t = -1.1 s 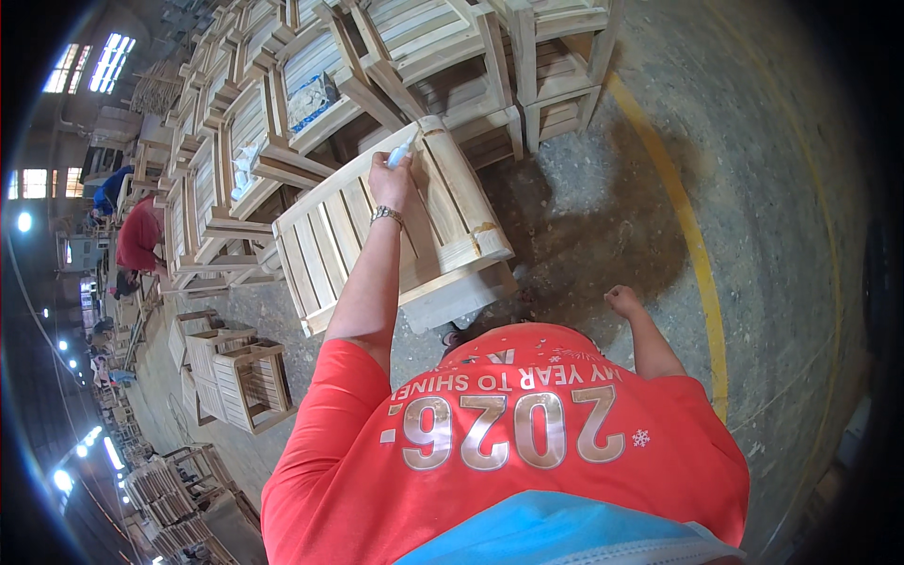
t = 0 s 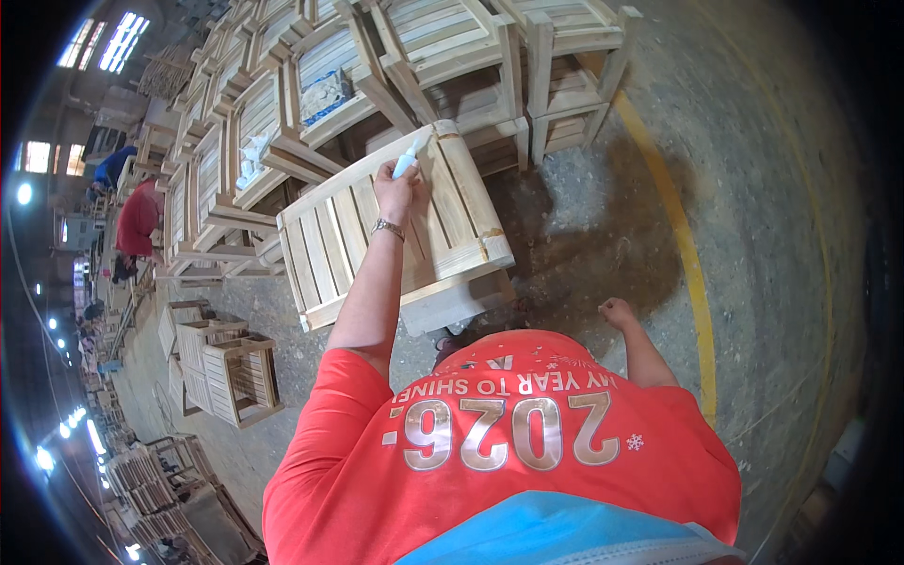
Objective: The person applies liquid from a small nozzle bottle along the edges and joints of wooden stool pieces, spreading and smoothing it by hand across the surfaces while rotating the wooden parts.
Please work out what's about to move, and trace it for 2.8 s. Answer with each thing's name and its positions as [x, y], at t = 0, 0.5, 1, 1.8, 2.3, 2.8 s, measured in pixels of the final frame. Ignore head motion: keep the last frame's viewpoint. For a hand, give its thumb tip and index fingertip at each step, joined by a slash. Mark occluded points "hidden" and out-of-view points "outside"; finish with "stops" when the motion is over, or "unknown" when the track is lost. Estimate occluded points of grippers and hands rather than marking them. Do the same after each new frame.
slatted wooden stool: [393, 226] [393, 226] [390, 228] [298, 307] [238, 386] [245, 346]
small white nozzle bottle: [405, 164] [287, 271] [297, 272] [254, 383] [222, 441] [212, 377]
left hand: [415, 164]/[406, 165] [299, 266]/[288, 266] [305, 271]/[309, 271] [258, 376]/[258, 374] [223, 435]/[222, 435] [215, 377]/[216, 378]
right hand: [598, 308]/[603, 309] [558, 221]/[562, 222] [472, 152]/[483, 162] [343, 170]/[352, 174] [236, 309]/[246, 307] [256, 307]/[273, 302]

